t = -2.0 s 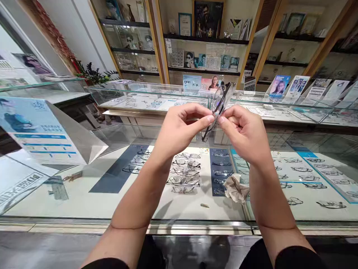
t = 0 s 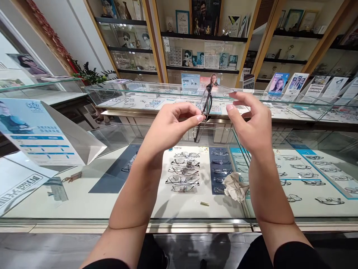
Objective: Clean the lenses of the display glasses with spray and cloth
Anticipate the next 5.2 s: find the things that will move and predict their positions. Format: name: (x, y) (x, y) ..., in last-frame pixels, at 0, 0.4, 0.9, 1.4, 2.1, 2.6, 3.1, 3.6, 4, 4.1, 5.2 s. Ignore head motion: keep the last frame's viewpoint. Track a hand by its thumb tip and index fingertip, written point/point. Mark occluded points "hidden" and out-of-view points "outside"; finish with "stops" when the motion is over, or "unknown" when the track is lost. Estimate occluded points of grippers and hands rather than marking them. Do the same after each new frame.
black-framed eyeglasses: (205, 112) (203, 109) (206, 114) (202, 102) (196, 99) (204, 105) (193, 94) (210, 106) (211, 103) (213, 103) (218, 104)
left hand: (210, 117)/(202, 122) (209, 113)/(200, 117) (218, 122)/(205, 123) (207, 106)/(197, 110) (202, 103)/(192, 106) (210, 111)/(200, 114) (197, 98)/(191, 103) (214, 114)/(205, 116) (218, 117)/(206, 114) (219, 115)/(207, 115) (221, 130)/(213, 119)
right hand: (227, 106)/(227, 97) (211, 116)/(212, 112) (202, 123)/(209, 126) (211, 111)/(213, 117) (220, 112)/(220, 119) (211, 119)/(210, 123) (214, 118)/(213, 123) (211, 119)/(210, 121) (203, 114)/(205, 113) (203, 113)/(204, 114) (205, 111)/(207, 120)

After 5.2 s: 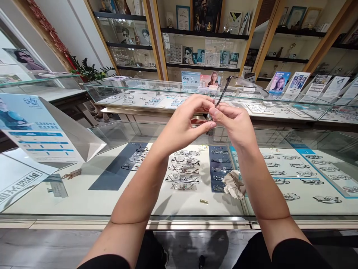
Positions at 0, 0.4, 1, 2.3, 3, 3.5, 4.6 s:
black-framed eyeglasses: (219, 101) (228, 99) (223, 125) (204, 143) (208, 138) (211, 137) (233, 128)
small white spray bottle: hidden (167, 153) (167, 136) (184, 144) (191, 145) (179, 135) (171, 140)
left hand: (223, 128)/(214, 116) (195, 104)/(182, 110) (173, 135)/(165, 127) (182, 127)/(188, 143) (198, 141)/(196, 148) (185, 137)/(182, 137) (228, 183)/(233, 174)
right hand: (207, 108)/(207, 118) (215, 103)/(212, 111) (218, 133)/(215, 134) (202, 144)/(200, 149) (208, 138)/(204, 143) (211, 135)/(208, 140) (232, 123)/(229, 128)

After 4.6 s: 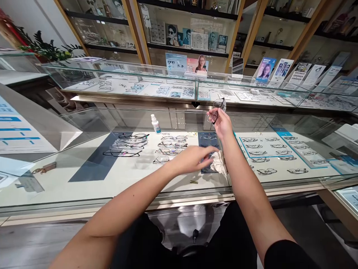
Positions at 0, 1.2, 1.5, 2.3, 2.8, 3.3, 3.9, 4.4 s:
black-framed eyeglasses: (218, 111) (216, 112) (215, 111) (212, 112) (196, 119) (198, 118) (202, 116) (194, 120)
cream cleaning cloth: (219, 163) (215, 160) (209, 156) (187, 134) (180, 131) (184, 137) (188, 137) (175, 127)
left hand: (213, 160)/(218, 153) (206, 151)/(206, 151) (204, 143)/(203, 145) (181, 117)/(181, 118) (177, 113)/(176, 119) (187, 124)/(188, 124) (187, 123)/(189, 124) (169, 109)/(170, 109)
right hand: (217, 105)/(214, 111) (214, 107)/(211, 112) (214, 107)/(211, 112) (210, 108)/(208, 114) (198, 118)/(197, 125) (199, 116)/(198, 124) (203, 111)/(203, 119) (197, 120)/(196, 126)

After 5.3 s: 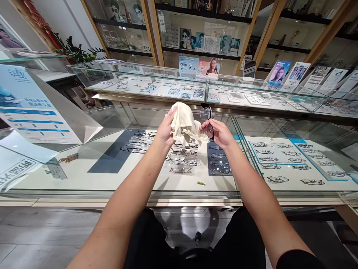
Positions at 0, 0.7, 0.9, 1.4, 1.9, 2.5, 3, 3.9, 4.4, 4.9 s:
black-framed eyeglasses: (208, 122) (203, 124) (201, 125) (200, 125) (197, 127) (198, 128) (199, 127) stops
cream cleaning cloth: (186, 125) (188, 122) (188, 123) (189, 122) (192, 123) (197, 124) (199, 125) (199, 129) stops
left hand: (179, 106)/(180, 106) (191, 114)/(182, 113) (193, 116)/(185, 113) (191, 114)/(182, 118) (191, 116)/(192, 122) (198, 120)/(196, 124) (202, 129)/(198, 126) (197, 124)/(200, 126) (203, 128)/(197, 126) (195, 117)/(197, 127)
right hand: (208, 120)/(206, 125) (201, 125)/(198, 131) (199, 125)/(195, 132) (197, 125)/(194, 132) (194, 128)/(192, 136) (196, 131)/(194, 138) (199, 130)/(198, 137) (203, 130)/(203, 137) (200, 132)/(198, 139) (200, 130)/(199, 137)

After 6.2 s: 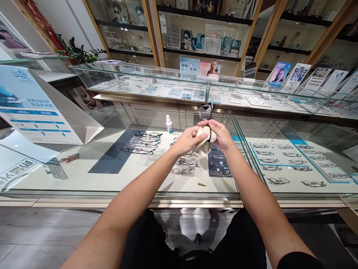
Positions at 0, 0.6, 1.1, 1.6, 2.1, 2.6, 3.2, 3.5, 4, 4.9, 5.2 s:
black-framed eyeglasses: (206, 120) (205, 117) (205, 117) (206, 117) (206, 117) (208, 116) (213, 116) (218, 117) (257, 106) (240, 105) (230, 107)
cream cleaning cloth: (205, 138) (198, 134) (203, 136) (202, 137) (199, 138) (205, 137) (200, 140) (209, 142) (224, 148) (227, 182) (228, 188)
left hand: (210, 136)/(207, 137) (203, 123)/(200, 129) (206, 129)/(206, 128) (203, 124)/(205, 130) (205, 123)/(203, 127) (210, 128)/(208, 126) (192, 115)/(198, 123) unknown
right hand: (208, 121)/(200, 125) (203, 123)/(193, 123) (206, 121)/(198, 120) (206, 121)/(198, 122) (201, 123)/(194, 122) (206, 120)/(202, 122) (210, 118)/(207, 118) (210, 120)/(206, 117) (253, 106)/(248, 100) (231, 111)/(225, 106) (224, 115)/(217, 112)

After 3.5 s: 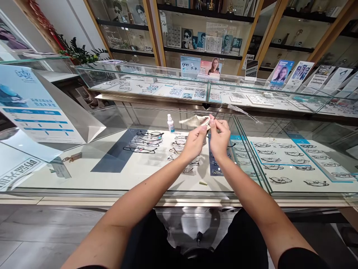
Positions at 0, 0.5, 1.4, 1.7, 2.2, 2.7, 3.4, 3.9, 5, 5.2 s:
black-framed eyeglasses: (219, 116) (259, 104) (242, 104) (232, 106) (212, 113) (207, 118) (199, 119) (199, 116) stops
cream cleaning cloth: (210, 141) (226, 146) (229, 181) (230, 187) (220, 182) stops
right hand: (211, 119)/(207, 116) (254, 105)/(249, 98) (233, 110)/(227, 105) (225, 114)/(218, 110) (209, 122)/(205, 126) (204, 126)/(204, 134) (207, 128)/(216, 110) (205, 125)/(218, 109) (207, 122)/(218, 108) (207, 123)/(219, 109)

